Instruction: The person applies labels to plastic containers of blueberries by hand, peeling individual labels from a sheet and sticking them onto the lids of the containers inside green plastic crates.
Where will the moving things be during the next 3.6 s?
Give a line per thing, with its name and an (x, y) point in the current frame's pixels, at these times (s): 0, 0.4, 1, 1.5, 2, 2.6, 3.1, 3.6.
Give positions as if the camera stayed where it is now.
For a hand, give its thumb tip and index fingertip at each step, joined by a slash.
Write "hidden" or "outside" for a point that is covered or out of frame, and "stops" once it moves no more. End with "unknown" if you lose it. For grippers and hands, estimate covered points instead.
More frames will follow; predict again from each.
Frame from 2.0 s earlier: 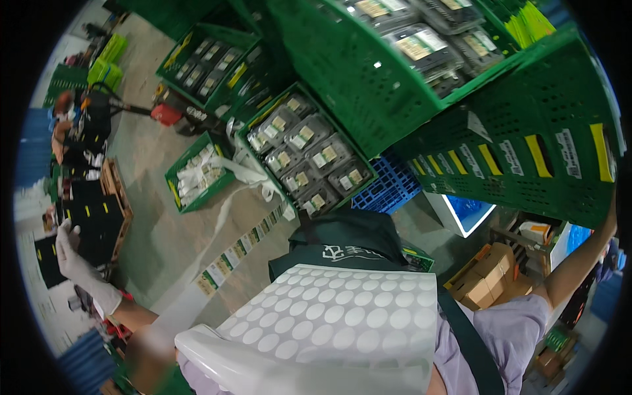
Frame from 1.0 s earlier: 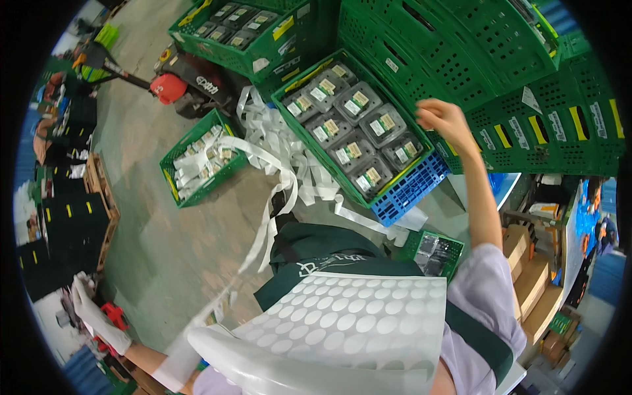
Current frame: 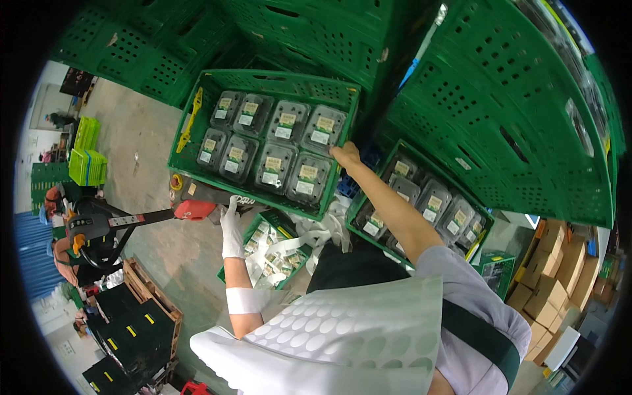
green plastic crate of blueberry containers: (265, 141) (269, 139) (298, 139) (375, 168) (380, 166) (392, 138) stops
long strip of labels: (247, 300) (238, 246) (194, 232) (222, 249) (250, 242) hidden hidden hidden
left hand: (234, 197)/(228, 200) (229, 179)/(229, 180) (247, 190)/(245, 186) (289, 170)/(297, 180) (310, 188)/(307, 187) (218, 104)/(225, 104) (174, 70)/(180, 69) (150, 44)/(156, 42)
right hand: (330, 151)/(340, 150) (335, 160)/(345, 153) (398, 195)/(398, 191) (482, 225)/(479, 218) (487, 219)/(488, 222) outside unknown

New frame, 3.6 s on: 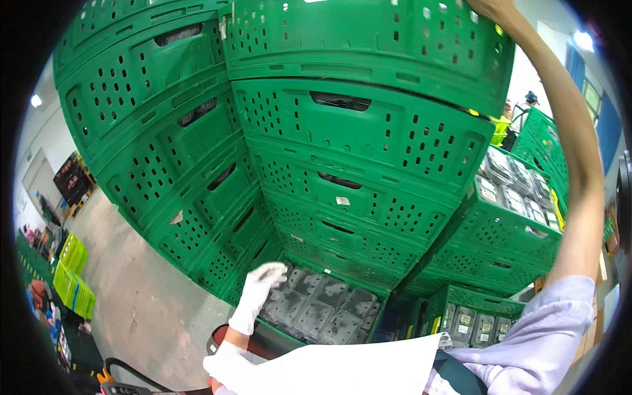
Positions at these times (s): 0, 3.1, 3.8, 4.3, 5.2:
green plastic crate of blueberry containers: (365, 41) (381, 307) (334, 339) (329, 335) (337, 332)
clear blueberry container: hidden hidden (375, 341) (375, 341) (411, 335)
pair of clear blueberry containers: hidden hidden (303, 360) (303, 360) (326, 343)
left hand: (280, 269)/(283, 266) (108, 339)/(126, 347) (228, 344)/(234, 357) (270, 338)/(254, 325) (348, 355)/(339, 354)

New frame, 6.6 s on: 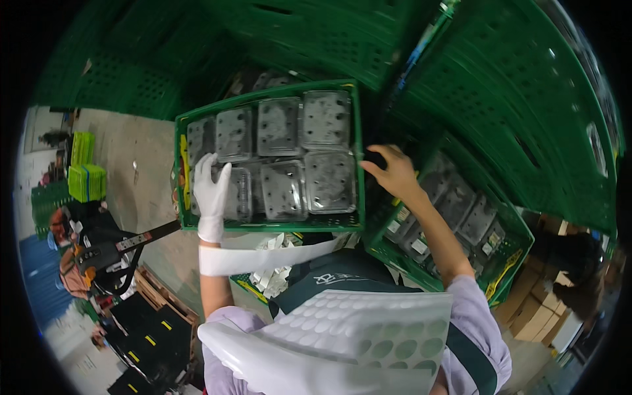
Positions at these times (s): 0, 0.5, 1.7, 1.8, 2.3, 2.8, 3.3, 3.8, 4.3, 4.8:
long strip of labels: (262, 259) (234, 198) (363, 294) (389, 300) (404, 231) (357, 294) (264, 285) (329, 291) (355, 272) (389, 247)
pair of clear blueberry containers: (219, 136) (226, 140) (412, 184) (450, 232) (427, 236) (434, 234) stops
pair of clear blueberry containers: (303, 122) (307, 134) (524, 224) (527, 250) (465, 268) (475, 266) stops
clear blueberry container: (330, 182) (330, 182) (330, 182) (330, 182) (330, 182) (330, 182) (351, 192) (503, 215) (509, 238) (508, 240)
left hand: (231, 167)/(219, 156) (233, 129)/(226, 113) (415, 221)/(405, 225) (455, 262)/(453, 257) (450, 228)/(446, 216) (414, 238)/(416, 231) (215, 233)/(216, 231) (370, 253)/(368, 248) (416, 258)/(413, 253) (461, 210)/(453, 200)
right hand: (367, 165)/(377, 148) (284, 133)/(300, 106) (523, 227)/(539, 230) (518, 254)/(531, 257) (469, 247)/(473, 247) (464, 224)/(465, 220) (345, 190)/(353, 159) (511, 225)/(518, 216) (512, 228)/(521, 221) (396, 283)/(395, 272)

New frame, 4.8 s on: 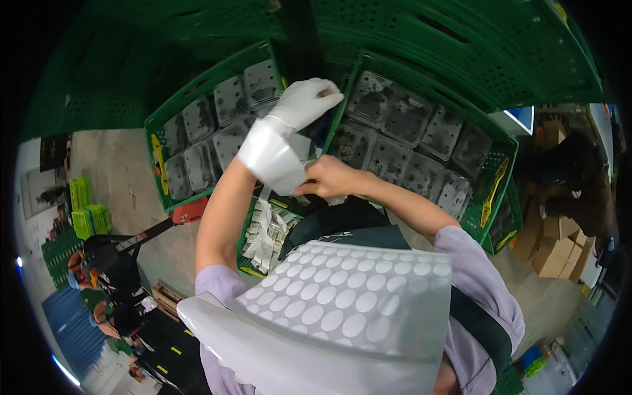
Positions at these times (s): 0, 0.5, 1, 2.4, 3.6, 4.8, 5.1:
long strip of labels: (275, 158) (281, 177) (271, 203) (332, 218) (314, 208) (363, 205) (371, 216)
green and white product label: hidden hidden hidden (407, 109) (370, 95) stops
green and white product label: hidden hidden hidden hidden hidden (430, 102) (402, 117)
left hand: (339, 105)/(335, 102) (272, 207)/(274, 191) (245, 175)/(240, 161) (330, 235)/(330, 221) (307, 245)/(303, 249) (365, 207)/(359, 205) (372, 213)/(371, 200)
right hand: (300, 195)/(300, 187) (303, 143)/(321, 139) (274, 225)/(277, 216) (417, 109)/(421, 102) (357, 157)/(359, 135) (430, 108)/(436, 104) (402, 124)/(408, 110)

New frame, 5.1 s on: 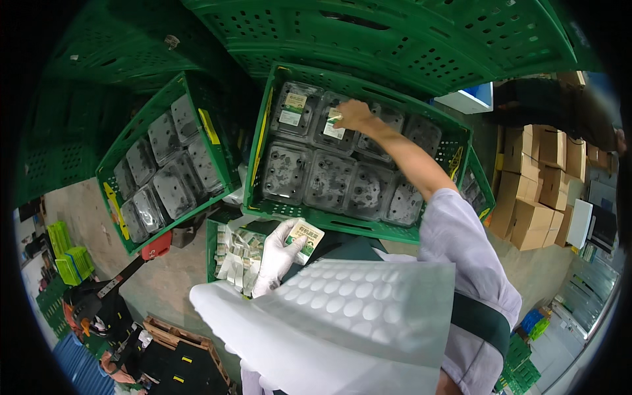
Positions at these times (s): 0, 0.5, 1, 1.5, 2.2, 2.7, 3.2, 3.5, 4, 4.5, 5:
long strip of labels: (304, 240) (318, 193) (335, 208) (348, 205) (340, 206) (275, 249) (268, 254) (289, 253) (284, 254) (285, 255) (301, 244)
green and white product label: hidden (323, 186) (382, 132) stops
green and white product label: hidden hidden (336, 204) (371, 175) (421, 143) stops
green and white product label: hidden hidden hidden hidden (341, 204) (284, 190) (291, 182) (294, 178) (278, 173) (283, 170) (283, 170)
green and white product label: hidden hidden hidden hidden hidden hidden (268, 252) (291, 252) (285, 253) (329, 180) (329, 181)
green and white product label: hidden hidden hidden hidden hidden hidden hidden hidden hidden (287, 250) (304, 238)
left hand: (304, 238)/(302, 223) (316, 191)/(308, 194) (327, 208)/(330, 200) (351, 197)/(342, 198) (337, 210)/(337, 198) (275, 260)/(270, 256) (259, 259)/(256, 252) (279, 251)/(281, 235) (279, 245)/(281, 235) (283, 258)/(283, 252) (298, 237)/(297, 226)
right hand: (336, 129)/(342, 113) (330, 198)/(331, 192) (379, 137)/(393, 123) (394, 168)/(394, 167) (353, 204)/(354, 197) (286, 189)/(289, 184) (278, 191)/(285, 161) (289, 191)/(298, 171) (286, 187)/(295, 169) (333, 184)/(343, 168) (318, 229)/(320, 209)

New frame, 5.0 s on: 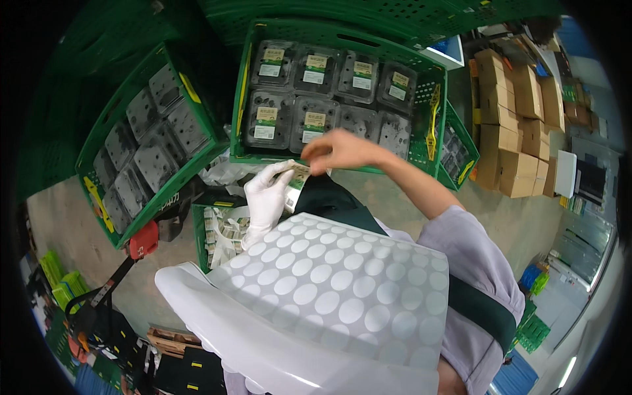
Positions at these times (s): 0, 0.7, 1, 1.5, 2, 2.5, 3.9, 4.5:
long strip of labels: (295, 184) (308, 172) (311, 169) (312, 180) (320, 177) (338, 168) (176, 219) (132, 260)
green and white product label: (297, 176) (311, 169) (314, 164) (319, 159) (353, 140) (356, 137) (356, 137) hidden
green and white product label: hidden hidden hidden hidden (323, 175) (343, 159) hidden hidden
green and white product label: hidden hidden hidden hidden hidden hidden (141, 154) (112, 168)
left hand: (291, 174)/(289, 163) (311, 172)/(312, 162) (304, 165)/(307, 158) (315, 166)/(302, 169) (317, 173)/(317, 163) (342, 160)/(337, 157) (175, 226)/(172, 219) (138, 273)/(138, 272)
right hand: (311, 164)/(309, 147) (319, 180)/(319, 163) (316, 169)/(324, 162) (331, 155)/(339, 153) (350, 144)/(359, 130) (359, 159)/(359, 158) (141, 141)/(147, 139) (112, 169)/(111, 156)

